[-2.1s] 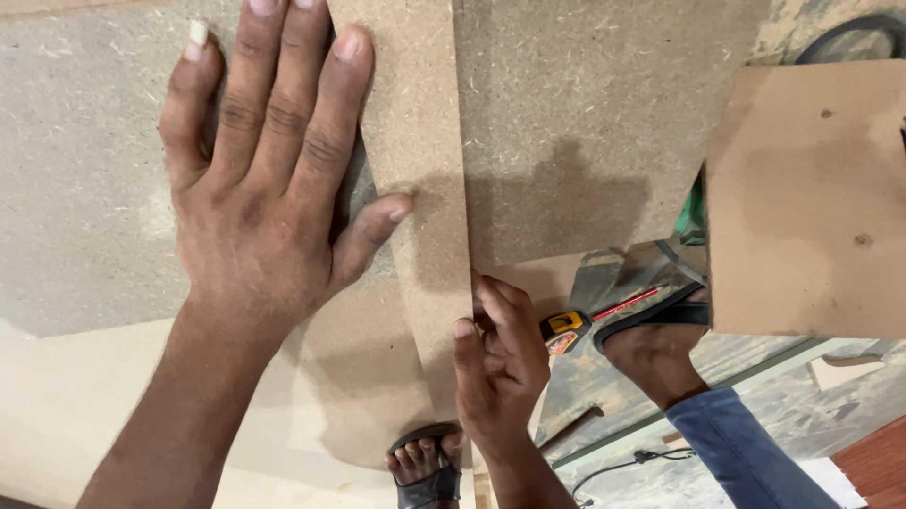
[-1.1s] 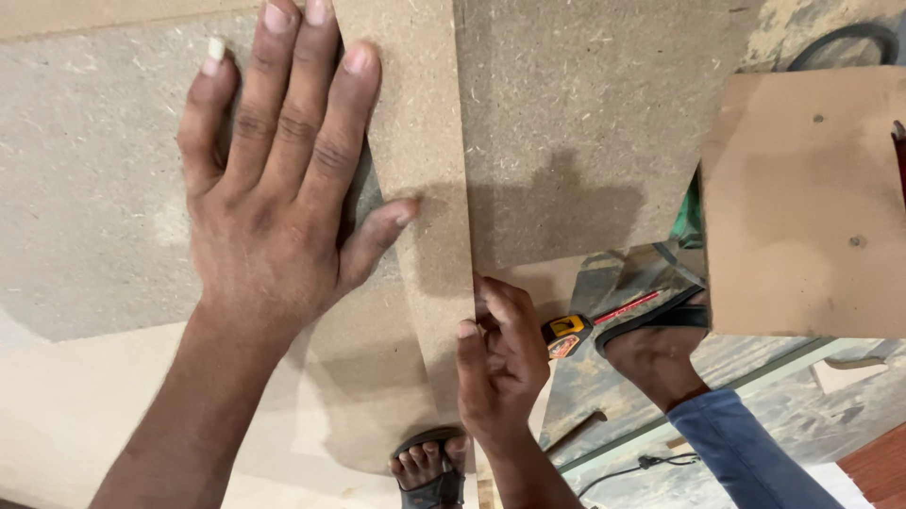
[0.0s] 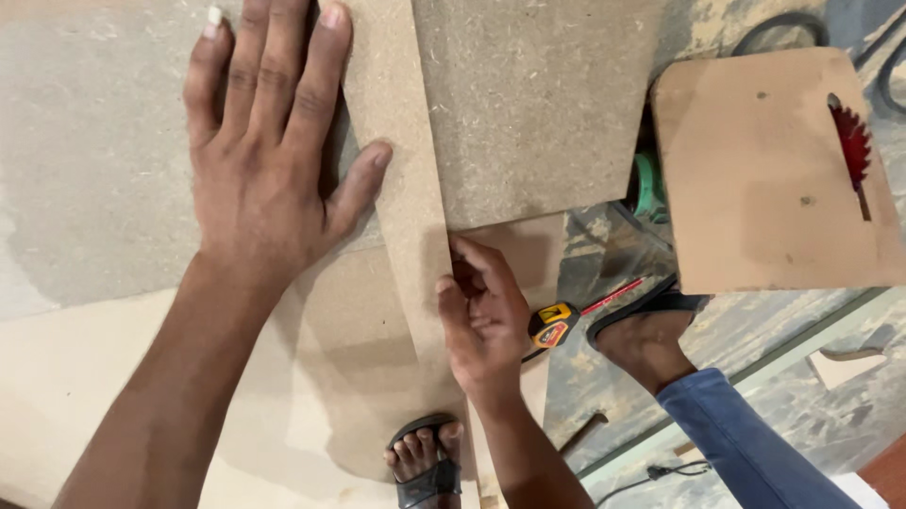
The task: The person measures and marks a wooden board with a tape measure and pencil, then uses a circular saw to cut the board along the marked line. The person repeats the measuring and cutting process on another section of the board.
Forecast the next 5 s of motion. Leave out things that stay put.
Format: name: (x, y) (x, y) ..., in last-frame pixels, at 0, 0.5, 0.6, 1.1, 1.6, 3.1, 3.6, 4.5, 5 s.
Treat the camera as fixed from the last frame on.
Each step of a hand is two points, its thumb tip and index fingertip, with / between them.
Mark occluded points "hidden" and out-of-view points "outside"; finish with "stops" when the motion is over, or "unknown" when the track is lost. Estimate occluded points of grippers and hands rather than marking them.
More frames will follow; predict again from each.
long wooden guide strip: (399, 134) (406, 173) (411, 170) (401, 210) (386, 171) (236, 61) outside (196, 3) (187, 21)
green circular saw: (764, 173) (764, 173) (764, 173) (764, 173) (756, 182) outside outside outside outside
left hand: (379, 152)/(331, 27) (403, 227)/(359, 36) (406, 254)/(358, 39) (405, 259)/(355, 47) (395, 256)/(361, 39) (342, 284)/(276, 124) (338, 248)/(278, 135) (339, 301)/(275, 149) (338, 308)/(267, 152)
right hand: (445, 286)/(450, 244) (436, 287)/(440, 241) (434, 283)/(439, 237) (581, 284)/(562, 267) (742, 231)/(736, 214) outside/(529, 499) (504, 505)/(515, 490) outside/(522, 501) (519, 507)/(533, 483)

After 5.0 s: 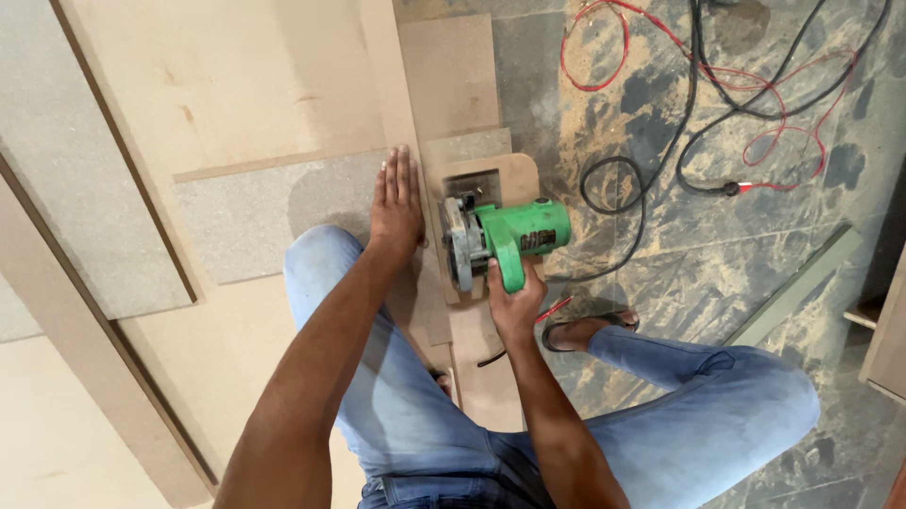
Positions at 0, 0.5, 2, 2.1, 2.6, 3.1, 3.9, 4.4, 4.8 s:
long wooden guide strip: (396, 131) (395, 132) (402, 134) (401, 133) (412, 131) (430, 172) (408, 217) (268, 244) (263, 274)
green circular saw: (503, 233) (496, 202) (493, 99) (500, 91) (571, 157) (632, 175) (627, 216) stops
small rectangular board offcut: hidden hidden hidden hidden (475, 173) (475, 173) (475, 173) (473, 167) (504, 180)
left hand: (421, 238)/(409, 161) (420, 239)/(410, 161) (415, 211)/(411, 159) (415, 206)/(411, 157) (421, 235)/(406, 162) (424, 229)/(409, 148) (414, 217)/(394, 179) (312, 297)/(275, 266) (384, 266)/(370, 239)
right hand: (493, 262)/(500, 264) (489, 231)/(496, 235) (489, 113)/(494, 117) (495, 106)/(496, 108) (601, 170)/(589, 172) (643, 214)/(638, 206) (499, 255)/(492, 251) (450, 208)/(493, 164) (482, 223)/(524, 181)

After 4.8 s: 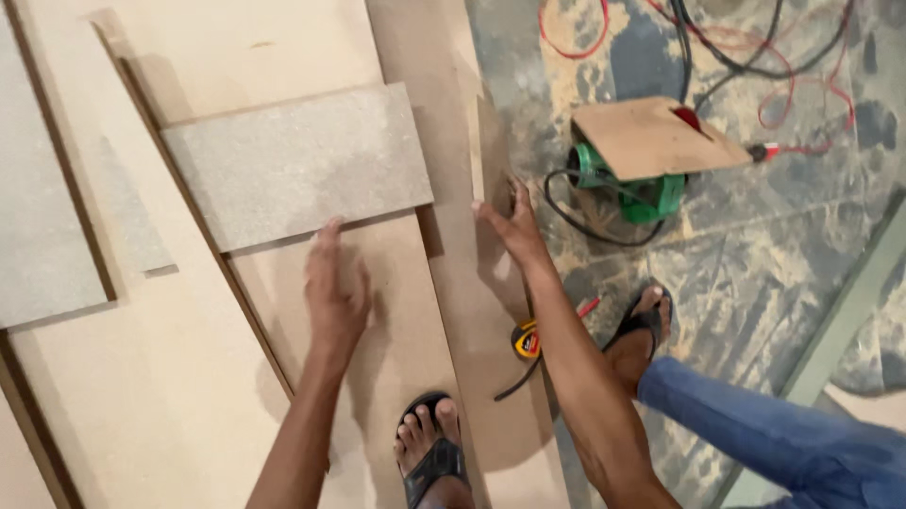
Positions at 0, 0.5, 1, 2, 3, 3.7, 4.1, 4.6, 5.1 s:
long wooden guide strip: (184, 240) (184, 240) (184, 240) (184, 240) (192, 235) (237, 241) (225, 248) (206, 305) (206, 305)
grey speckled board: (276, 173) (276, 173) (276, 173) (276, 173) (276, 173) (319, 173) (343, 169) (350, 181) (355, 181)
small rectangular board offcut: (488, 153) (446, 184) (356, 164) (357, 168) (511, 224) (518, 238) stops
red pencil: (587, 308) (587, 308) (587, 308) (587, 308) (587, 308) (587, 308) (587, 308) (587, 308) (604, 290)
left hand: (357, 262)/(337, 222) (417, 203)/(415, 169) (310, 180)/(307, 156) (313, 192)/(312, 181) (273, 257)/(245, 224) (280, 271)/(276, 236) (268, 274)/(263, 239) (272, 288)/(264, 247) (436, 287)/(437, 265)
right hand: (470, 209)/(510, 170) (448, 237)/(489, 171) (407, 164)/(393, 135) (405, 173)/(399, 149) (522, 211)/(526, 194) (465, 176)/(462, 179) (497, 177)/(494, 178) (512, 191)/(505, 194) (595, 292)/(619, 278)

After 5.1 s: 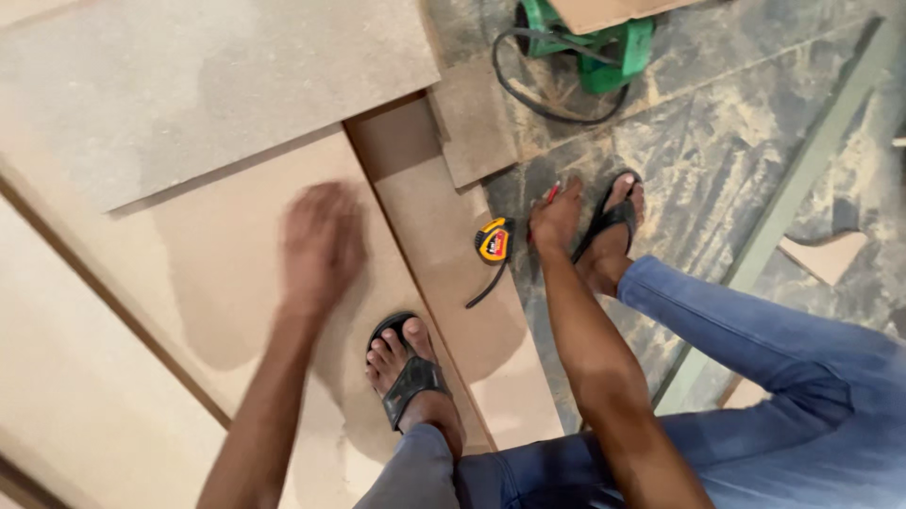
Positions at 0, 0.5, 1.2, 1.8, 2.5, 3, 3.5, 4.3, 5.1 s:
yellow and black tape measure: (494, 242) (486, 247) (329, 206) (67, 219) (76, 247) (75, 239) (69, 241) (55, 263) (71, 269)
red pencil: (551, 195) (488, 238) (342, 171) (418, 72) (416, 93) (418, 86) (411, 82) (423, 89) (435, 93)
left hand: (349, 216)/(345, 189) (436, 235)/(439, 207) (324, 214)/(318, 178) (78, 228)/(31, 199) (73, 248)/(60, 223) (76, 244)/(75, 222) (81, 254)/(75, 226) (217, 182)/(195, 165) (206, 182)/(199, 178)
right hand: (544, 198)/(568, 179) (465, 248)/(501, 220) (333, 182)/(328, 166) (413, 68)/(411, 61) (418, 86)/(418, 85) (422, 81)/(417, 72) (416, 84)/(414, 79) (431, 72)/(425, 64) (428, 93)/(426, 82)

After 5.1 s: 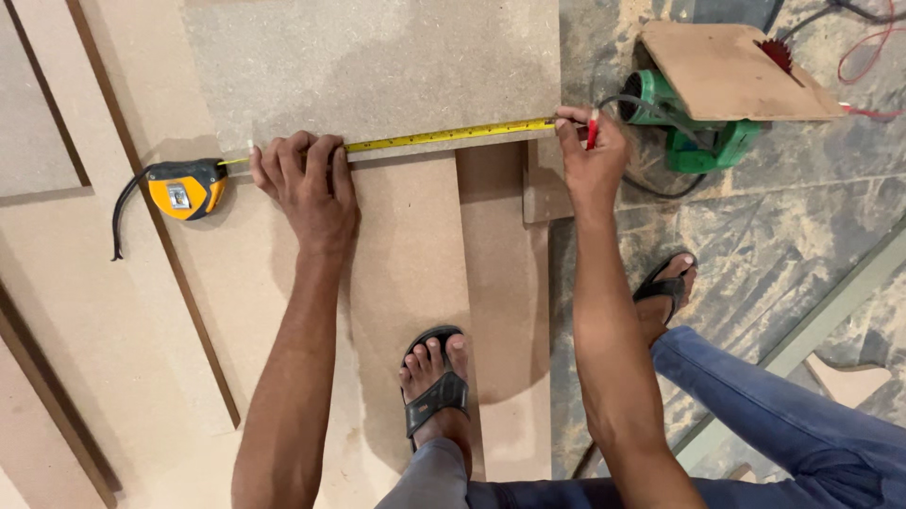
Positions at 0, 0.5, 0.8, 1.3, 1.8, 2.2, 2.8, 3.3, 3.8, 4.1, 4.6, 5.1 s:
yellow and black tape measure: (185, 189) (184, 185) (184, 187) (182, 181) (181, 173) stops
red pencil: (592, 131) (599, 110) (571, 144) (501, 147) (502, 141) (498, 147) stops
right hand: (562, 121)/(563, 111) (592, 116)/(592, 98) (572, 114)/(572, 89) (463, 143)/(460, 134) (463, 139)/(461, 131) (462, 145)/(459, 133) stops

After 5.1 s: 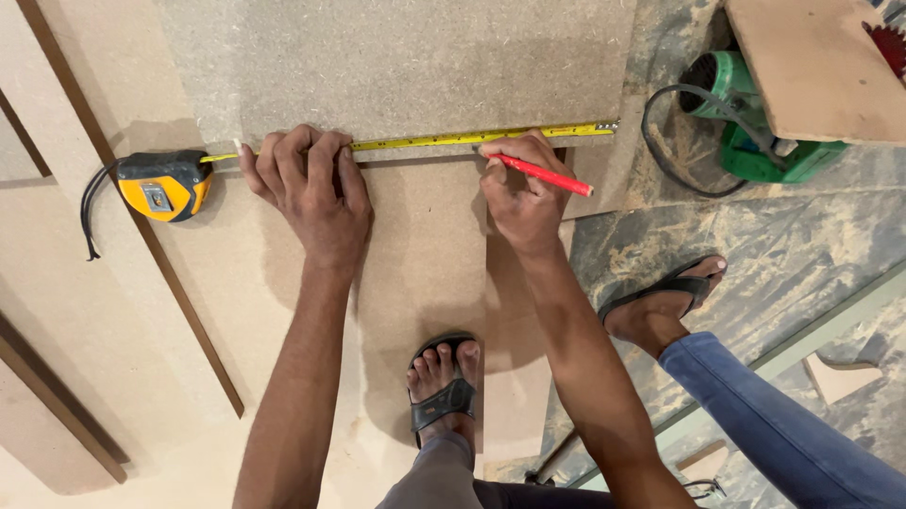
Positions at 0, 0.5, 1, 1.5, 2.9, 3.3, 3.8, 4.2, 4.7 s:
yellow and black tape measure: (163, 185) (169, 186) (149, 187) (168, 192) (158, 85) (116, 107) (119, 107) (111, 103) (102, 94)
red pencil: (538, 173) (535, 171) (577, 170) (621, 161) (652, 78) (649, 82) (655, 86) (553, 111) (546, 95)
left hand: (345, 150)/(344, 143) (345, 148)/(344, 143) (342, 147)/(339, 141) (215, 188)/(162, 151) (170, 95)/(161, 56) (310, 78)/(297, 42) (314, 62)/(313, 59) (312, 60)/(310, 51) (312, 63)/(307, 51)
right hand: (494, 163)/(489, 150) (492, 160)/(489, 148) (526, 152)/(524, 141) (602, 135)/(604, 127) (636, 39)/(646, 28) (635, 43)/(643, 28) (649, 44)/(656, 22) (519, 87)/(518, 71) (506, 84)/(503, 68)

